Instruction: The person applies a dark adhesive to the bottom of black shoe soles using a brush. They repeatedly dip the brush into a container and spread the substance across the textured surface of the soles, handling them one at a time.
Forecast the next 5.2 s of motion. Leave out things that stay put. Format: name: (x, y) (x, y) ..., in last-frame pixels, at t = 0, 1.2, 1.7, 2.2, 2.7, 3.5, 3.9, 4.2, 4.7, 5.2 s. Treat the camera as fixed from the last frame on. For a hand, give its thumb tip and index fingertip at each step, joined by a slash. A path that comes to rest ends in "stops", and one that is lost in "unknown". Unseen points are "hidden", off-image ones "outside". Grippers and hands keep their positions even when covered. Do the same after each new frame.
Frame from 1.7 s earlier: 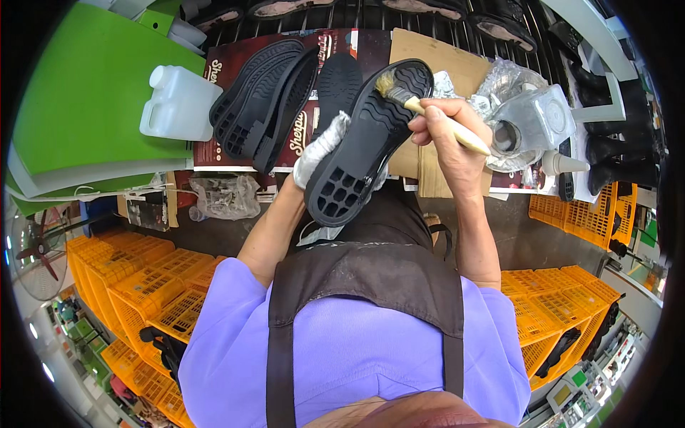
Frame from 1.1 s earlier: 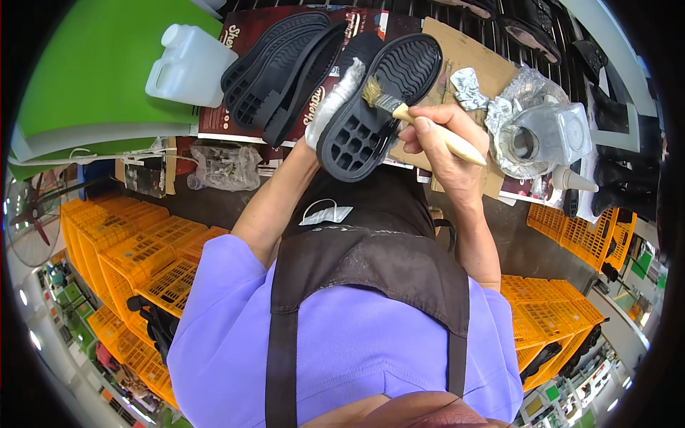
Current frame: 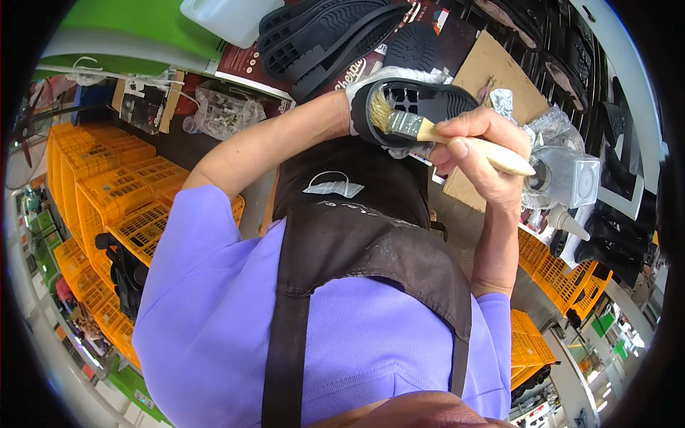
wooden-handled glue brush: (447, 136) (493, 130) (513, 126) (509, 116) (489, 136) (497, 105) (508, 124) (501, 121) (508, 114) (461, 117)
black rubber shoe sole: (415, 111) (412, 86) (410, 111) (438, 109) (422, 64) (352, 114) (360, 67) (407, 77) (411, 105) (407, 102)
left hand: (427, 90)/(446, 106) (386, 37)/(434, 88) (395, 53)/(431, 90) (429, 120)/(435, 87) (421, 61)/(427, 35) (394, 104)/(414, 64) (415, 99)/(430, 58) (365, 31)/(426, 80) (384, 63)/(426, 103) (379, 69)/(414, 91)
right hand: (449, 140)/(441, 129) (493, 155)/(492, 145) (510, 139)/(509, 124) (505, 106)/(498, 104) (483, 140)/(481, 128) (493, 89)/(483, 104) (535, 115)/(511, 115) (507, 140)/(499, 124) (500, 122)/(503, 105) (464, 120)/(449, 110)

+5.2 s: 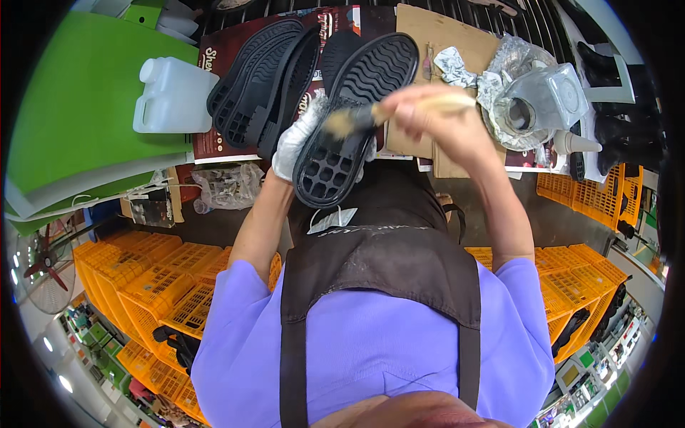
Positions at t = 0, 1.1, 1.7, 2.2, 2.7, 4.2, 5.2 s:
wooden-handled glue brush: (398, 110) (402, 79) (417, 80) (550, 115) (516, 128) (549, 140) (556, 147)
black rubber shoe sole: (353, 118) (337, 113) (353, 114) (397, 47) hidden hidden hidden
black rubber shoe sole: (338, 58) (338, 58) (338, 58) (338, 58) (338, 58) (389, 82) (422, 93)
left hand: (314, 102)/(354, 104) (296, 101)/(345, 105) (312, 100)/(345, 97) (338, 40)/(423, 57) unknown
right hand: (400, 112)/(386, 108) (398, 90)/(388, 75) (414, 93)/(410, 73) (557, 130)/(554, 111) (520, 133)/(513, 119) (546, 127)/(539, 130) (553, 151)/(548, 142)

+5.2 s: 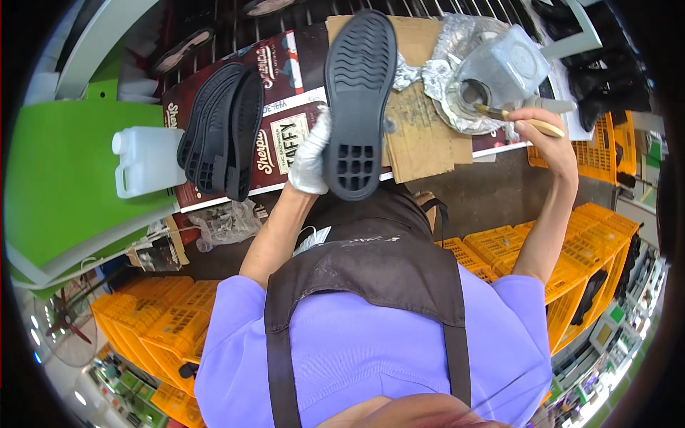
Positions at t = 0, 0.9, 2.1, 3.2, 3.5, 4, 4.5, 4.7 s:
wooden-handled glue brush: (518, 119) (381, 139) (342, 147) (398, 85) (382, 106) (350, 146) (337, 170) (332, 178)
black rubber shoe sole: (359, 105) (336, 127) (340, 119) (359, 144) (343, 146) (323, 124) (319, 127) (333, 141)
left hand: (322, 108)/(371, 102) (383, 139)/(345, 83) (367, 136)/(368, 109) (337, 166)/(363, 147) (305, 146)/(344, 140) (279, 117)/(315, 107) (280, 112)/(311, 103) (297, 124)/(322, 119)
right hand: (515, 124)/(509, 116) (383, 139)/(375, 130) (338, 144)/(333, 141) (389, 79)/(382, 79) (374, 101)/(368, 102) (343, 145)/(338, 141) (332, 171)/(328, 166) (330, 180)/(324, 174)

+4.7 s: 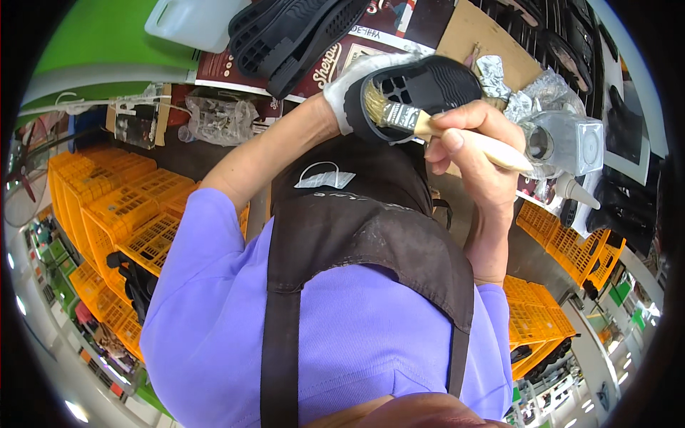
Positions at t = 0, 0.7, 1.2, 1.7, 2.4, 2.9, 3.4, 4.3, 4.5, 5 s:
wooden-handled glue brush: (444, 131) (445, 138) (516, 104) (428, 82) (429, 53) (476, 70) (414, 108) (451, 88) (487, 79) (448, 124)
black rubber shoe sole: (412, 96) (397, 128) (357, 39) (384, 65) (397, 99) (394, 68) (388, 45) (392, 72) (393, 74) (408, 70)
left hand: (404, 59)/(431, 72) (395, 87)/(414, 105) (435, 78)/(431, 19) (427, 77)/(437, 71) (402, 160)/(426, 132) (369, 74)/(401, 74) (354, 27)/(401, 36) (348, 25)/(399, 76) (354, 24)/(405, 81) (363, 10)/(424, 57)
right hand: (445, 132)/(435, 122) (451, 152)/(441, 145) (537, 117)/(523, 100) (426, 77)/(417, 70) (420, 51)/(410, 49) (475, 74)/(466, 67) (410, 124)/(401, 108) (449, 112)/(441, 97) (478, 96)/(474, 82) (461, 149)/(448, 130)

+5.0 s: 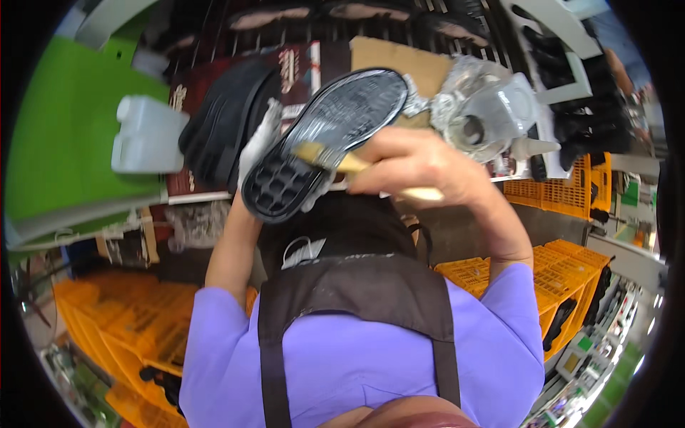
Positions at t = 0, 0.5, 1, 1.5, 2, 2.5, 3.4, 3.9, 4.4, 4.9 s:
wooden-handled glue brush: (364, 170) (410, 99) (377, 132) (384, 126) (366, 137) (393, 107) (341, 178) (364, 62) (334, 176) (344, 179)
black rubber shoe sole: (324, 137) (325, 157) (312, 124) (249, 114) (299, 172) (293, 125) (304, 128) (313, 132) (312, 140) (315, 141)
left hand: (271, 103)/(332, 119) (291, 135)/(330, 136) (304, 127)/(312, 106) (288, 121)/(293, 92) (298, 120)/(295, 99) (252, 122)/(295, 109) (274, 126)/(309, 118) (301, 141)/(316, 118) (271, 125)/(314, 130) (279, 127)/(316, 122)
right hand: (384, 183)/(364, 176) (404, 103)/(401, 94) (360, 129)/(360, 131) (370, 129)/(372, 127) (345, 131)/(346, 144) (407, 120)/(388, 110) (340, 175)/(336, 174) (353, 57)/(355, 69) (351, 184)/(332, 184) (364, 186)/(342, 181)

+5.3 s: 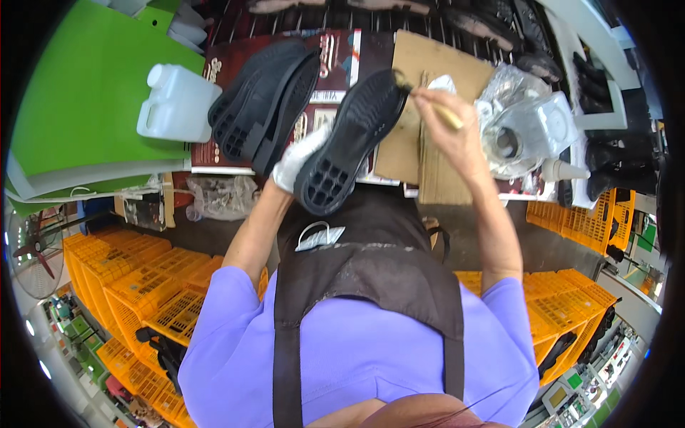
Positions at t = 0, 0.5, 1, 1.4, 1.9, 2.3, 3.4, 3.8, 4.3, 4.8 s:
wooden-handled glue brush: (428, 102) (429, 160) (508, 130) (481, 154) (470, 153) (482, 158) (529, 161) (532, 174) (532, 173) (526, 177)
black rubber shoe sole: (351, 139) (360, 111) hidden hidden hidden hidden hidden hidden hidden hidden
black rubber shoe sole: (287, 112) (287, 112) (287, 112) (289, 103) (293, 90) (328, 108) (370, 92) stops
black rubber shoe sole: (255, 105) (255, 105) (255, 105) (255, 105) (255, 105) (262, 102) (394, 109) (447, 126) (445, 137) (442, 114)
left hand: (322, 128)/(356, 128) (326, 101)/(370, 104) unknown
right hand: (419, 105)/(417, 94) (429, 173)/(423, 159) (519, 142)/(509, 130) (484, 154)/(476, 144) (475, 153)/(468, 143) (484, 158)/(478, 148) (521, 146)/(516, 152) (530, 161)/(523, 164) (523, 173)/(519, 167) (539, 180)/(530, 171)

